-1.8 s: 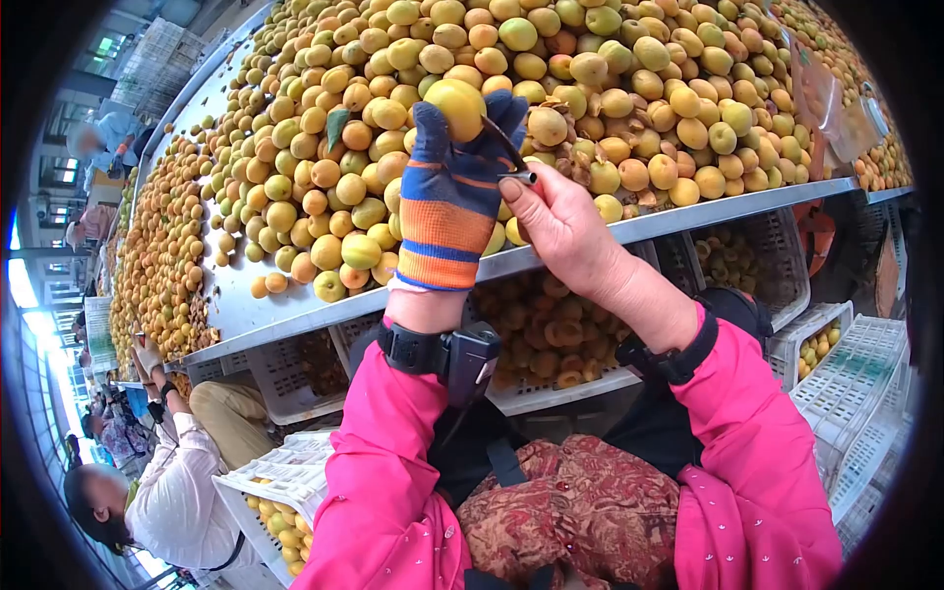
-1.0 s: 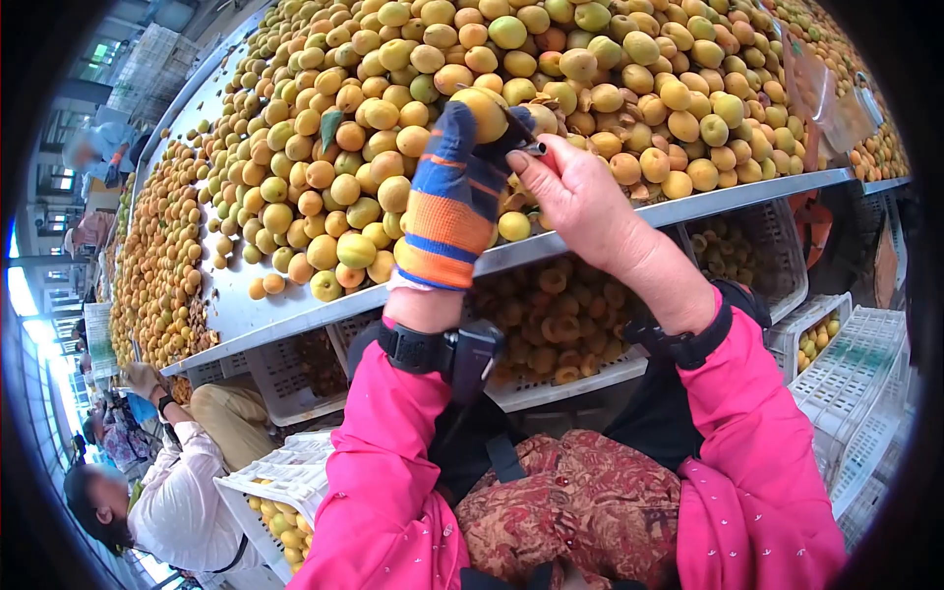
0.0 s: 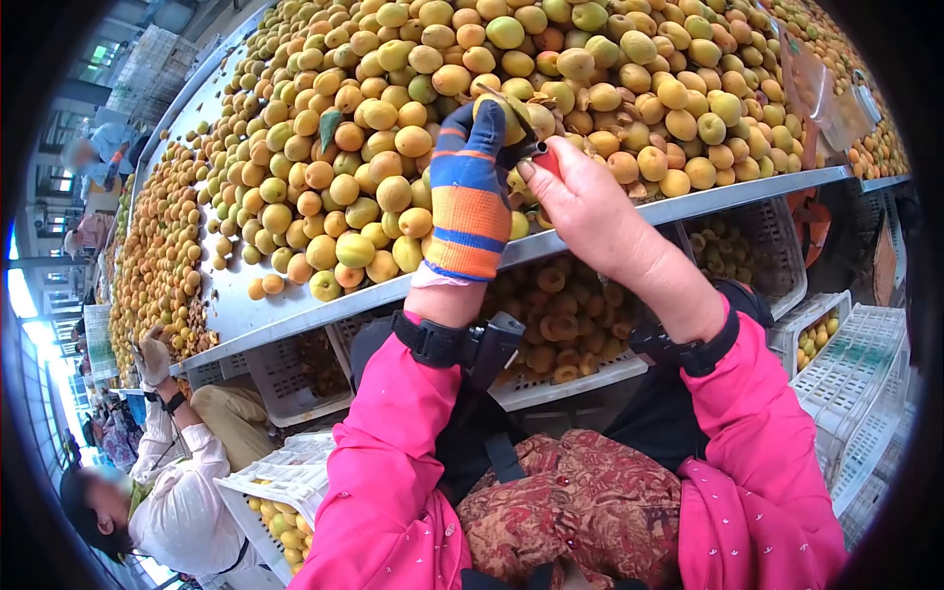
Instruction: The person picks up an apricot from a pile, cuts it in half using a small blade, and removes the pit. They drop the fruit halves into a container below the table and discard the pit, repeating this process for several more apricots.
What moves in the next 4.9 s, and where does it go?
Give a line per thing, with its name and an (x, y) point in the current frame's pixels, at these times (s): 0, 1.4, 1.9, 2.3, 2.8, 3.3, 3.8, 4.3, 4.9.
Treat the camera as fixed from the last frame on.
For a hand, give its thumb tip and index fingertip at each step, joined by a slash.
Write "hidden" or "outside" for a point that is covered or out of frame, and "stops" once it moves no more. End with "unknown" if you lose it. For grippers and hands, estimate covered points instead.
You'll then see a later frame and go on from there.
small curved knife with red handle: (537, 146) (568, 97) (565, 104) (564, 105) (697, 72) (678, 70) (664, 71) (663, 63) (638, 99)
yellow-green apricot: (501, 118) (550, 135) (550, 128) (533, 150) (565, 145) (590, 165) (574, 162) stops
left hand: (478, 102)/(499, 101) (537, 101)/(534, 116) (455, 108)/(469, 105) (511, 110)/(544, 114) (552, 128)/(558, 124) (591, 169)/(595, 148) (593, 150)/(587, 153) (580, 186)/(571, 140) (601, 184)/(598, 153)
right hand: (526, 170)/(532, 174) (568, 98)/(529, 129) (570, 84)/(540, 135) (542, 118)/(542, 135) (700, 44)/(675, 84) (661, 37)/(645, 72) (660, 42)/(644, 81) (668, 37)/(643, 78) (689, 29)/(660, 85)

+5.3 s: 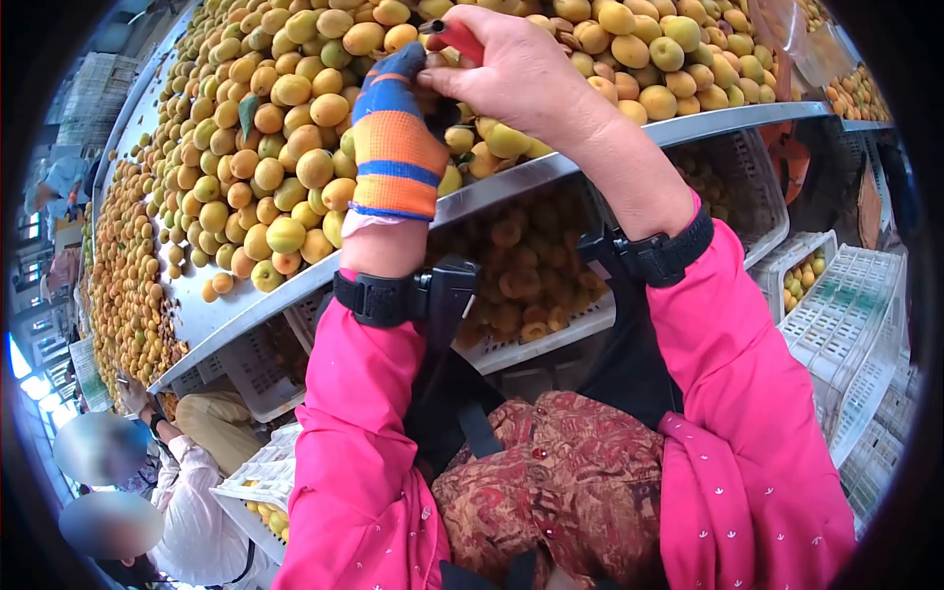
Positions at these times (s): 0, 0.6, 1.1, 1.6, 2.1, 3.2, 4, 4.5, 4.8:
small curved knife with red handle: (454, 35) outside outside outside (439, 54) (420, 77) stops
yellow-green apricot: (429, 88) (431, 109) hidden hidden hidden hidden hidden hidden hidden
yellow-orange apricot: (330, 111) (330, 111) (330, 111) (320, 86) (367, 50) (365, 61) (376, 64) stops
left hand: (428, 79)/(415, 53) (469, 135)/(434, 84) (450, 275)/(437, 232) (332, 94)/(312, 68) (311, 67)/(372, 32) (313, 73)/(369, 44) (324, 79)/(389, 45) (327, 68)/(377, 45) (335, 70)/(389, 45)
right hand: (425, 76)/(441, 44) (501, 10)/outside outside outside (424, 63)/(442, 101) (400, 97)/(434, 113) (402, 98)/(424, 102) (399, 97)/(423, 109) (396, 92)/(412, 110)

